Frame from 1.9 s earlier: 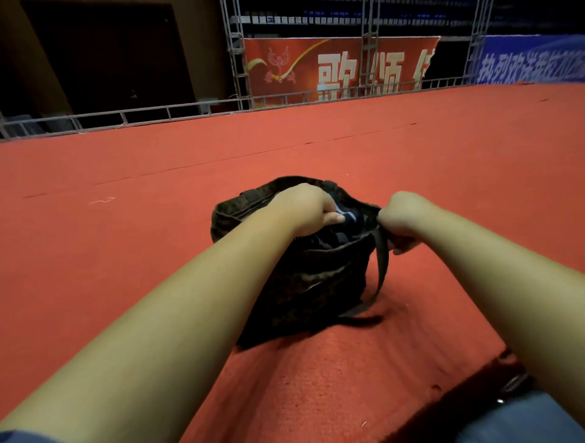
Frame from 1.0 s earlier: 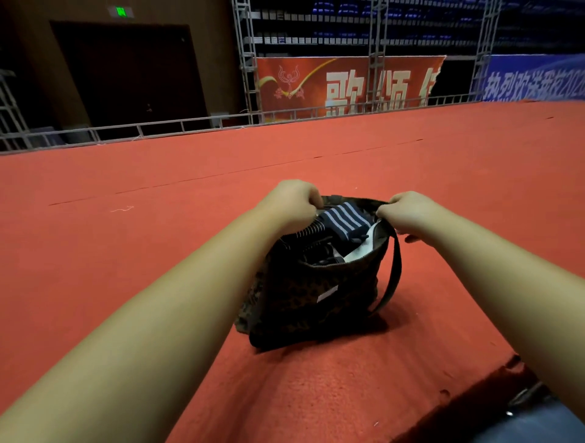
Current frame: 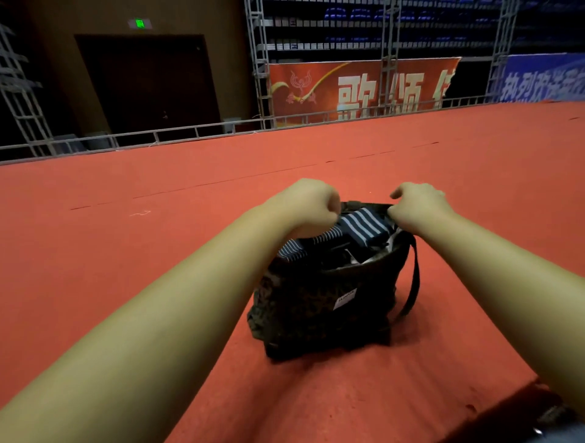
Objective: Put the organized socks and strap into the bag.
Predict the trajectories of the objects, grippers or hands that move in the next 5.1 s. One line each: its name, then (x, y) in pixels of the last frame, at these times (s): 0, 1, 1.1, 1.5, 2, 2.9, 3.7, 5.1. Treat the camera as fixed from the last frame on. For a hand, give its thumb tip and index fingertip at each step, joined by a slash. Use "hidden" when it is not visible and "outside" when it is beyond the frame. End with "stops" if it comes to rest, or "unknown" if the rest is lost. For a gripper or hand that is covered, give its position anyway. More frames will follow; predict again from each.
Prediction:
leopard-print tote bag: (331, 283) (341, 280) stops
left hand: (326, 213)/(331, 221) (391, 186)/(387, 193) (395, 175)/(390, 185) (396, 196)/(393, 188) (378, 198)/(389, 197) (381, 196)/(385, 197) (365, 215)/(374, 215) (358, 214)/(359, 211)
right hand: (399, 211)/(395, 206) (406, 217)/(391, 201) (401, 203)/(393, 198) (406, 181)/(399, 192) (413, 187)/(410, 186) (412, 198)/(408, 205) (406, 200)/(394, 201) (410, 234)/(384, 232)

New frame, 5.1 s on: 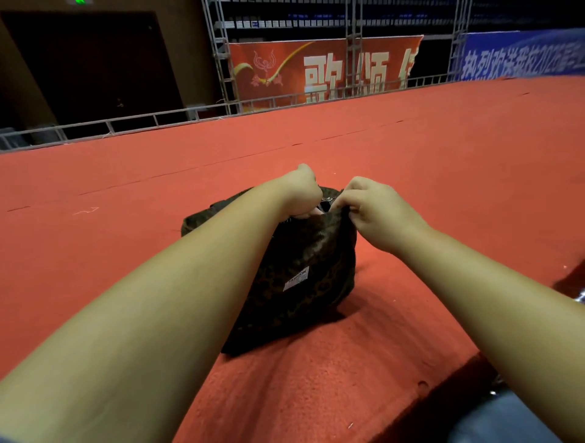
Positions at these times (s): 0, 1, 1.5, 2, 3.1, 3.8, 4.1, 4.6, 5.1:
leopard-print tote bag: (291, 269) (291, 265) (292, 269) (293, 265) (280, 265) (276, 271) stops
right hand: (359, 211)/(332, 211) (357, 185)/(343, 186) (354, 195)/(338, 199) (348, 191)/(347, 194) (300, 196)/(303, 203) (288, 192)/(292, 200) (298, 185)/(299, 196) (305, 186)/(303, 195) (302, 207)/(302, 207)

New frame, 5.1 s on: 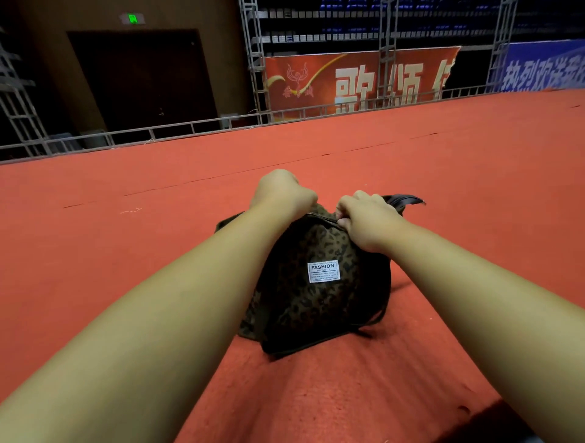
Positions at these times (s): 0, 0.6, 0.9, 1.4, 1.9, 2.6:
leopard-print tote bag: (315, 279) (308, 276) (313, 277) (315, 275) (350, 246) outside
left hand: (305, 202)/(298, 206) (219, 205)/(214, 205) (293, 231)/(274, 202) (282, 212)/(279, 214) (305, 161)/(298, 166) outside
right hand: (340, 217)/(339, 218) (352, 215)/(351, 213) (356, 228)/(348, 201) (380, 213)/(362, 209) (445, 142)/(424, 141) outside

